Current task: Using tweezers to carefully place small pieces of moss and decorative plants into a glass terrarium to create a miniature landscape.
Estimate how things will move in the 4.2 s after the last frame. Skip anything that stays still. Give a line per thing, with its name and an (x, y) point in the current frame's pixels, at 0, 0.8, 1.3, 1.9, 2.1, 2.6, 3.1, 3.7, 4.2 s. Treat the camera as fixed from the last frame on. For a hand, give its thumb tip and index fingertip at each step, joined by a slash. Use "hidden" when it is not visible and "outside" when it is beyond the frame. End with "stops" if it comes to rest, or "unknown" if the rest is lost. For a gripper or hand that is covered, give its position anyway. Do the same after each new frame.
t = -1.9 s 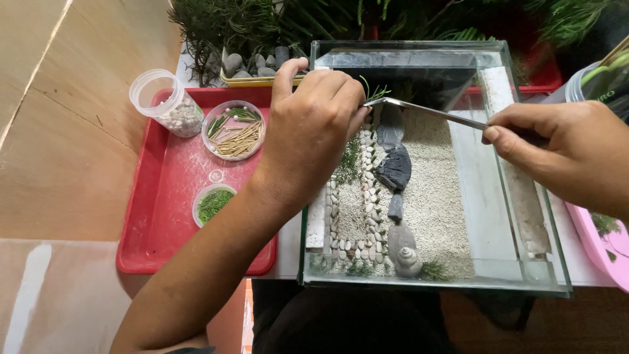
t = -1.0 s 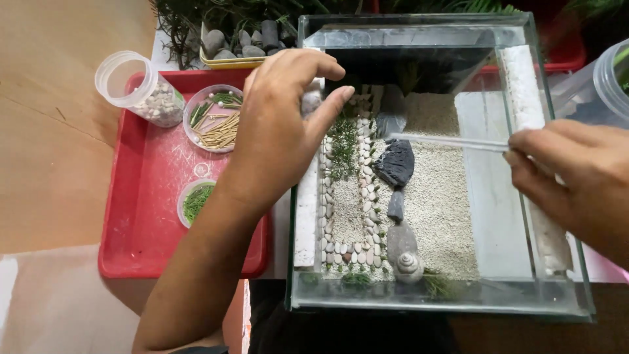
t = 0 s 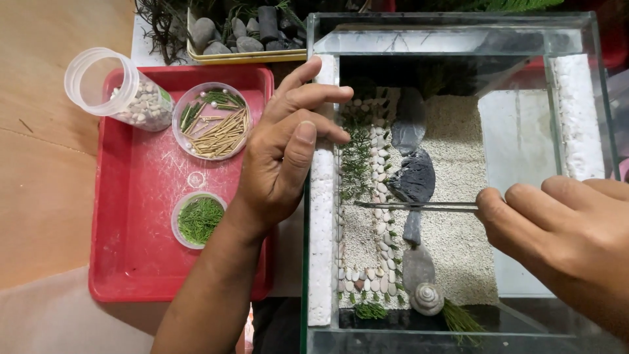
long metal tweezers: (452, 206) (455, 208) (451, 202) (443, 204) stops
right hand: (490, 221)/(493, 202) (485, 217)/(499, 205) (483, 218)/(491, 203) (474, 219)/(479, 199) (470, 208)/(483, 204) (467, 207)/(486, 211) (462, 210)/(486, 217) (465, 211)/(491, 229) (465, 217)/(485, 221)

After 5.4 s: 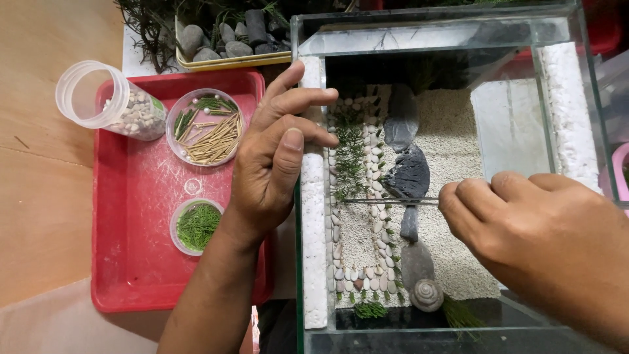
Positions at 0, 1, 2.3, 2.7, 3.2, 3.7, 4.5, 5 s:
long metal tweezers: (426, 202) (422, 203) (418, 205) (416, 207) (421, 207) (443, 207) (437, 208) (436, 206)
right hand: (485, 200)/(474, 209) (486, 199)/(471, 205) (474, 198)/(472, 218) (472, 201)/(471, 224) (476, 202)/(472, 210) (468, 207)/(498, 226) (462, 214)/(489, 229) (463, 208)/(486, 222)

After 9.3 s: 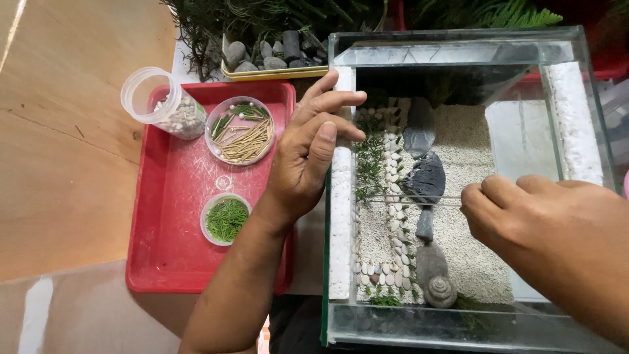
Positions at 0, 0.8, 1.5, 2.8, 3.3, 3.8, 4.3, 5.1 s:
long metal tweezers: (447, 202) (449, 198) (451, 202) (487, 188) (485, 194) (491, 180) (499, 179) (492, 178)
left hand: (329, 127)/(362, 140) (329, 123)/(361, 137) (330, 125)/(362, 139) (329, 122)/(361, 136) (329, 122)/(360, 136) (328, 125)/(359, 140) (329, 124)/(360, 144) (331, 121)/(353, 150)
right hand: (479, 209)/(501, 228) (477, 204)/(506, 220) (477, 208)/(505, 221) (515, 192)/(517, 179) (517, 199)/(516, 183) (516, 185)/(523, 178) (511, 190)/(526, 181) (521, 188)/(530, 162)

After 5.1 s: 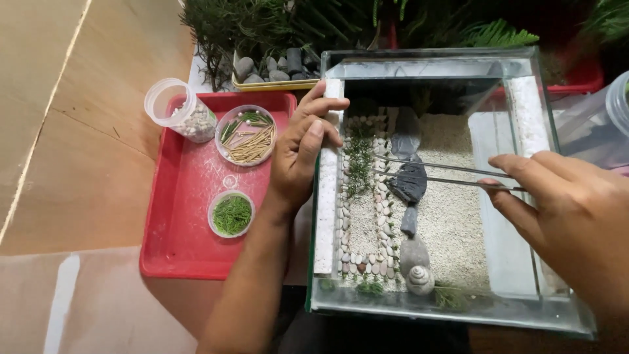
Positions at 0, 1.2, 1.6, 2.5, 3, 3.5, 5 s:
long metal tweezers: (463, 176) (491, 172) (490, 160) (502, 148) (497, 155) (483, 161) (473, 196)
small green plant sprig: hidden hidden hidden (224, 221) (207, 222) (236, 177) hidden
left hand: (320, 124)/(340, 149) (315, 133)/(336, 111) (192, 197)/(199, 186) (237, 228)/(225, 219) (204, 224)/(205, 221) (227, 180)/(232, 179) (374, 168)/(367, 170)
right hand: (487, 184)/(495, 162) (516, 182)/(509, 165) (518, 164)/(513, 155) (528, 147)/(520, 146) (528, 168)/(522, 155) (512, 167)/(508, 164) (524, 217)/(519, 208)

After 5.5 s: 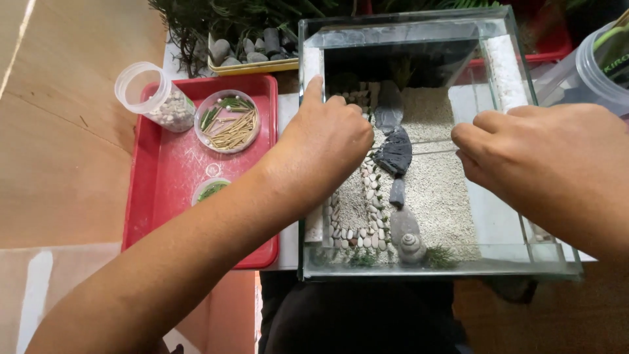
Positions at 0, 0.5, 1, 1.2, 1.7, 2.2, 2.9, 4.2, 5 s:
long metal tweezers: (439, 146) (432, 142) (437, 140) (434, 140) (432, 140) (438, 135) (462, 136) (455, 138) (414, 165)
small green plant sprig: hidden hidden hidden hidden hidden hidden (355, 127) (356, 133) (347, 163)
left hand: (342, 143)/(345, 153) (344, 142)/(349, 156) (349, 141)/(351, 157) (347, 140)/(350, 157) (349, 141)/(352, 155) (343, 136)/(353, 146) (355, 138)/(349, 123) (332, 121)/(344, 133) (302, 146)/(326, 165)
right hand: (466, 154)/(492, 165) (456, 145)/(491, 160) (459, 147)/(494, 158) (456, 146)/(491, 158) (455, 145)/(491, 158) (466, 137)/(500, 154) (493, 153)/(489, 139) (486, 149)/(483, 141) (456, 172)/(464, 191)

